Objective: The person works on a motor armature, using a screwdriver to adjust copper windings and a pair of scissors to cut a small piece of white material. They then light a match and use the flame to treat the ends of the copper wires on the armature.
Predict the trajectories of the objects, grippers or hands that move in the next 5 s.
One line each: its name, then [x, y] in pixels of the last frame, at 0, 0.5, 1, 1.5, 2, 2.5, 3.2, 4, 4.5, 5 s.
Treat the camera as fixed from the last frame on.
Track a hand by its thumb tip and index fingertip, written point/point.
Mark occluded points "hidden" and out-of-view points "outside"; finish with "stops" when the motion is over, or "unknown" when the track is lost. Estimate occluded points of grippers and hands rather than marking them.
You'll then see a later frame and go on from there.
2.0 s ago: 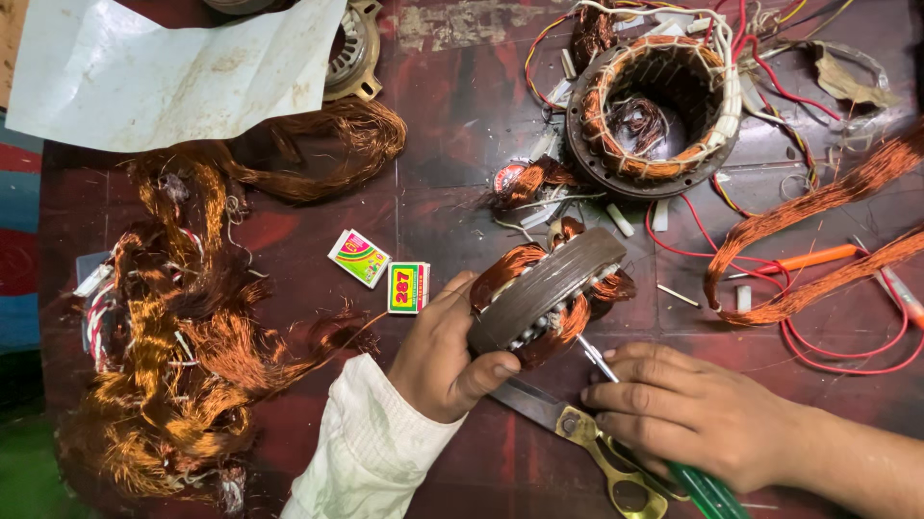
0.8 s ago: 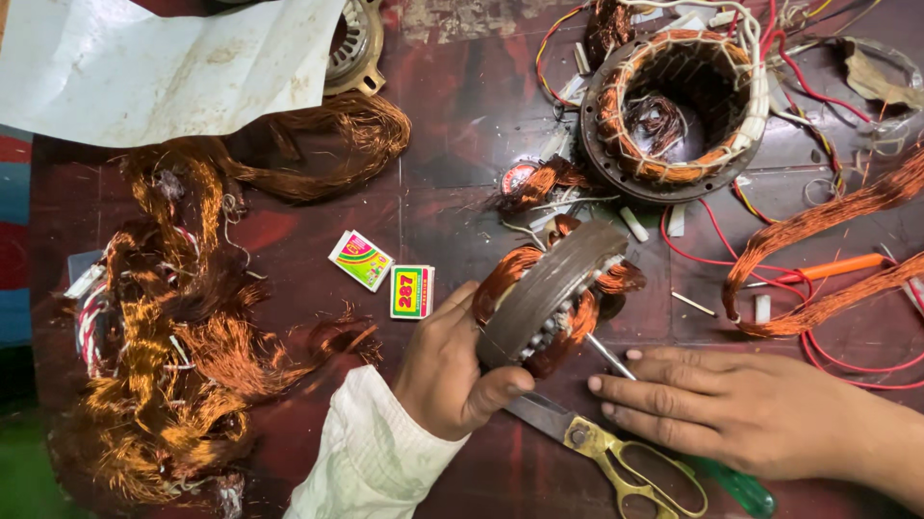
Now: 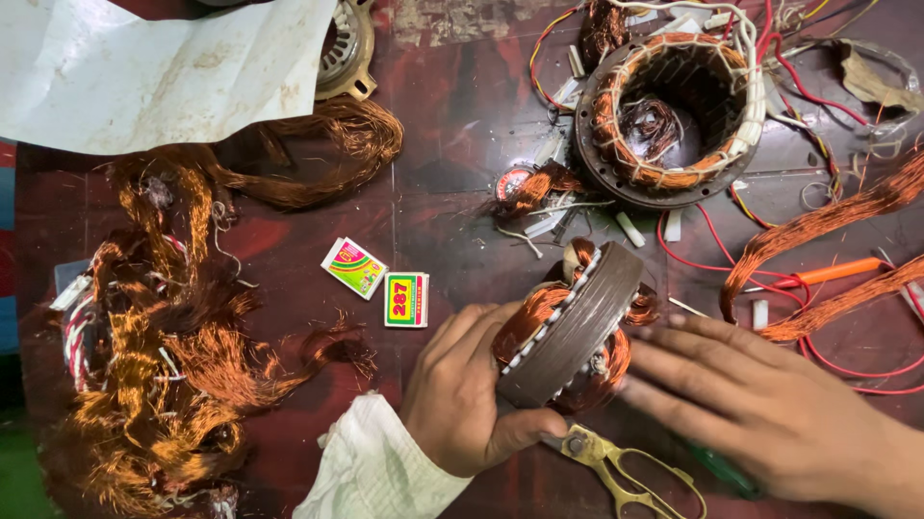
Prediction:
grey ring stator with partial copper windings: [570, 326] [571, 323] [549, 307] [570, 327] [558, 310] [559, 313] [565, 316] [572, 325] [573, 322] [558, 315]
green-handled screwdriver: [690, 440] hidden hidden hidden hidden hidden hidden hidden hidden [767, 363]
left hand: [564, 437]/[532, 300] [568, 436]/[537, 305] [535, 406]/[526, 310] [558, 425]/[533, 309] [540, 393]/[542, 321] [545, 401]/[536, 309] [557, 414]/[536, 307] [571, 425]/[545, 310] [575, 428]/[542, 313] [569, 488]/[512, 378]
right hand: [688, 437]/[630, 378] [687, 418]/[631, 348] [683, 426]/[620, 339] [679, 432]/[624, 347] [657, 429]/[601, 324] [664, 423]/[614, 335] [653, 452]/[628, 348] [674, 438]/[621, 344] [670, 431]/[622, 342] [688, 383]/[624, 297]

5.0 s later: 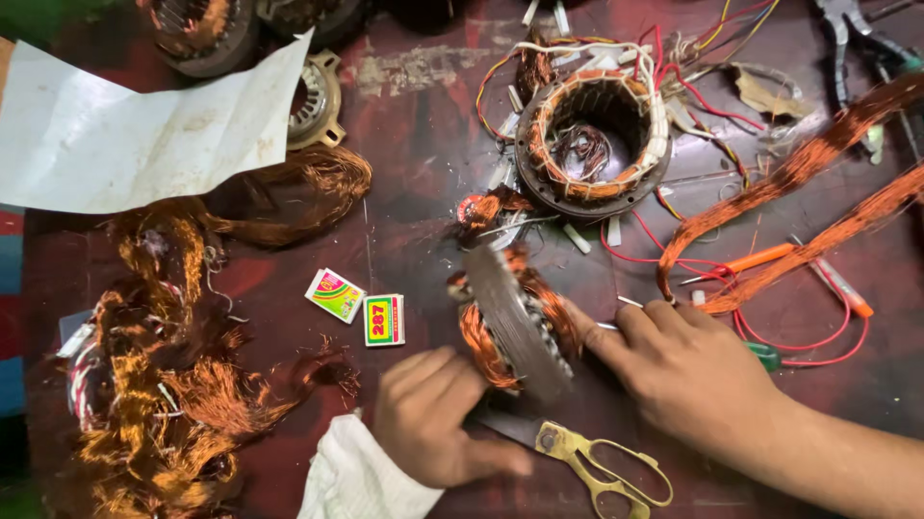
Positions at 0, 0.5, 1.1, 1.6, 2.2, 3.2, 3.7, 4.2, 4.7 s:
grey ring stator with partial copper windings: [517, 321] [527, 341] [528, 342] [490, 335] [487, 347] [524, 372] [518, 363] [524, 367] [510, 354]
green-handled screwdriver: [700, 346] [703, 335] hidden hidden [687, 344] [710, 381] [668, 378] [663, 384] [671, 331]
left hand: [533, 471]/[479, 380] [449, 396]/[442, 291] [488, 401]/[438, 345] [486, 423]/[486, 347] [490, 445]/[499, 366] [548, 464]/[512, 352] [544, 451]/[509, 349] [555, 450]/[499, 342] [527, 439]/[536, 369]
right hand: [640, 373]/[574, 301] [641, 366]/[572, 301] [660, 344]/[605, 251] [632, 369]/[593, 293] [632, 380]/[578, 319] [634, 413]/[589, 329] [609, 374]/[584, 340] [602, 372]/[580, 344] [624, 316]/[603, 288]

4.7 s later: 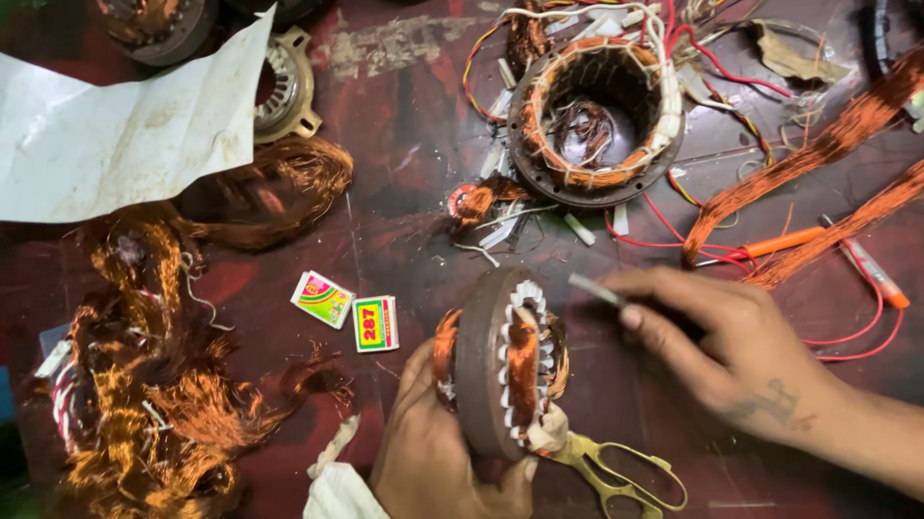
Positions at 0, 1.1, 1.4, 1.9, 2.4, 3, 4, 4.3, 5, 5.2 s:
grey ring stator with partial copper windings: [501, 362] [533, 380] [534, 375] [516, 369] [505, 370] [511, 372] [538, 371] [534, 361] stops
left hand: [521, 454]/[528, 378] [540, 463]/[509, 361] [533, 461]/[488, 353] [533, 452]/[487, 344] [531, 450]/[510, 361] [546, 455]/[522, 371] [568, 456]/[497, 348] [564, 451]/[500, 342] stops
right hand: [625, 317]/[601, 286] [579, 395]/[567, 359] [584, 385]/[577, 345] [580, 370]/[591, 349] [589, 359]/[592, 336] [584, 369]/[579, 342] [587, 372]/[605, 353] [589, 357]/[602, 339] [585, 370]/[602, 348] [585, 367]/[605, 348]

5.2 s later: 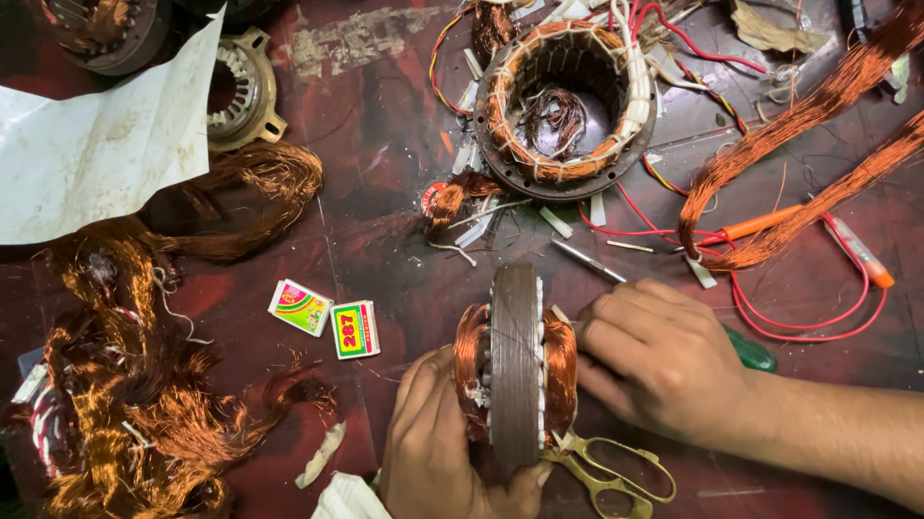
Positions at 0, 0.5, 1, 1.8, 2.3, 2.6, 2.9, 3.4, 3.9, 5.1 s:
grey ring stator with partial copper windings: [515, 365] [517, 366] [518, 367] [516, 366] [516, 366] [519, 370] [515, 372] [496, 365] [494, 364] [526, 366]
left hand: [555, 458]/[490, 344] [558, 459]/[494, 345] [561, 459]/[493, 345] [559, 458]/[492, 345] [546, 456]/[486, 346] [538, 467]/[478, 353] [509, 464]/[474, 352] [488, 472]/[465, 344] [486, 471]/[459, 338] [501, 466]/[469, 348]
right hand: [573, 363]/[592, 344] [573, 364]/[596, 346] [573, 372]/[593, 349] [573, 374]/[587, 350] [569, 375]/[574, 349] [598, 371]/[579, 347] [587, 362]/[594, 343] [552, 351]/[572, 317] [596, 397]/[543, 364] [611, 385]/[587, 352]

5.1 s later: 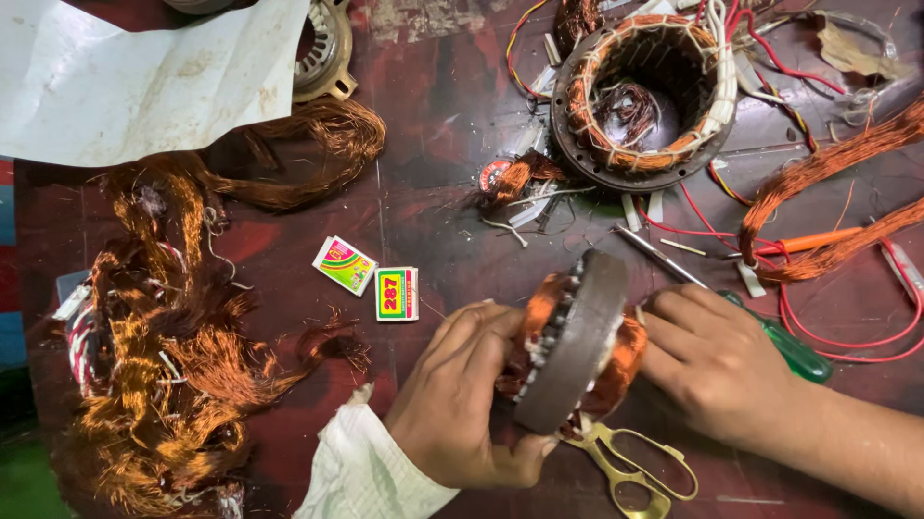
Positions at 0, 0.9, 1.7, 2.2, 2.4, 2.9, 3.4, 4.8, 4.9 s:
grey ring stator with partial copper windings: [573, 343] [570, 343] [521, 362] [514, 363] [525, 354] [553, 359] [523, 357] [489, 332] [486, 330]
small white insulation strip: hidden hidden hidden hidden hidden hidden hidden [879, 30] [911, 57]
left hand: [543, 434]/[526, 315] [550, 448]/[527, 321] [489, 376]/[473, 294] [482, 340]/[454, 280] [491, 325]/[449, 264] [517, 333]/[489, 277] [499, 333]/[473, 276] [461, 330]/[448, 258] [437, 329]/[449, 260]
right hand: [650, 374]/[632, 339] [636, 382]/[631, 356] [623, 435]/[571, 390] [586, 418]/[526, 370] [614, 415]/[562, 363] [632, 415]/[581, 369] [624, 398]/[602, 372] [907, 65]/[918, 19] [902, 127]/[901, 67]

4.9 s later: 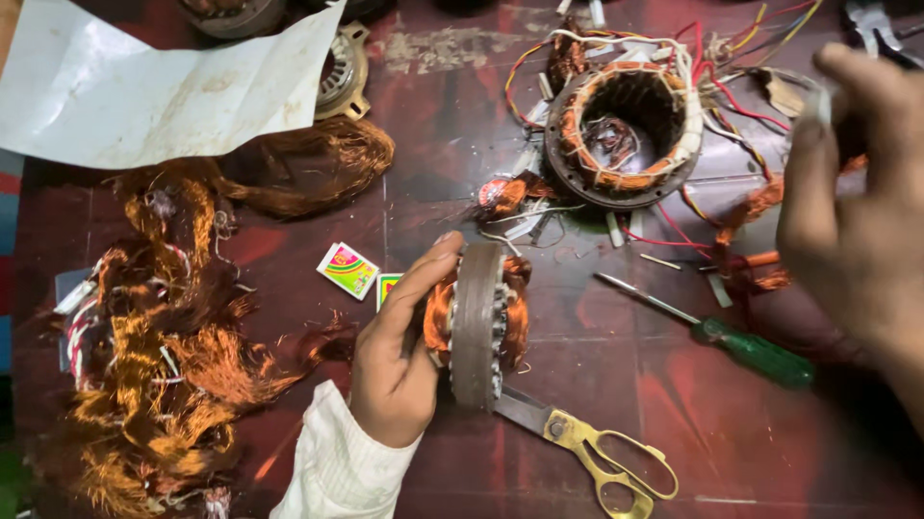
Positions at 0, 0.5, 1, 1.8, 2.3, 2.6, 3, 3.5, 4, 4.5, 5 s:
grey ring stator with partial copper windings: [478, 324] [480, 324] [470, 325] [479, 337] [492, 302] [499, 296] [487, 310] [486, 302] [499, 290] [508, 278] [517, 262]
small white insulation strip: [820, 107] [604, 335] [597, 385] [588, 334] [581, 335] [575, 343] [577, 349] [572, 373] stops
left hand: [432, 324]/[448, 257] [443, 362]/[453, 256] [458, 400]/[447, 257] [490, 432]/[433, 282] [499, 382]/[413, 276] [475, 373]/[422, 275] [477, 378]/[442, 274] [527, 407]/[540, 394] [537, 405]/[559, 393] [515, 396]/[502, 387] [524, 386]/[504, 374]
right hand: [818, 161]/[813, 113] [623, 334]/[608, 312] [630, 404]/[617, 381] [617, 334]/[594, 324] [606, 345]/[587, 326] [603, 351]/[586, 327] [608, 358]/[587, 339] [603, 377]/[595, 358] [594, 388]/[592, 369] [604, 386]/[588, 365] [600, 381]/[584, 359]

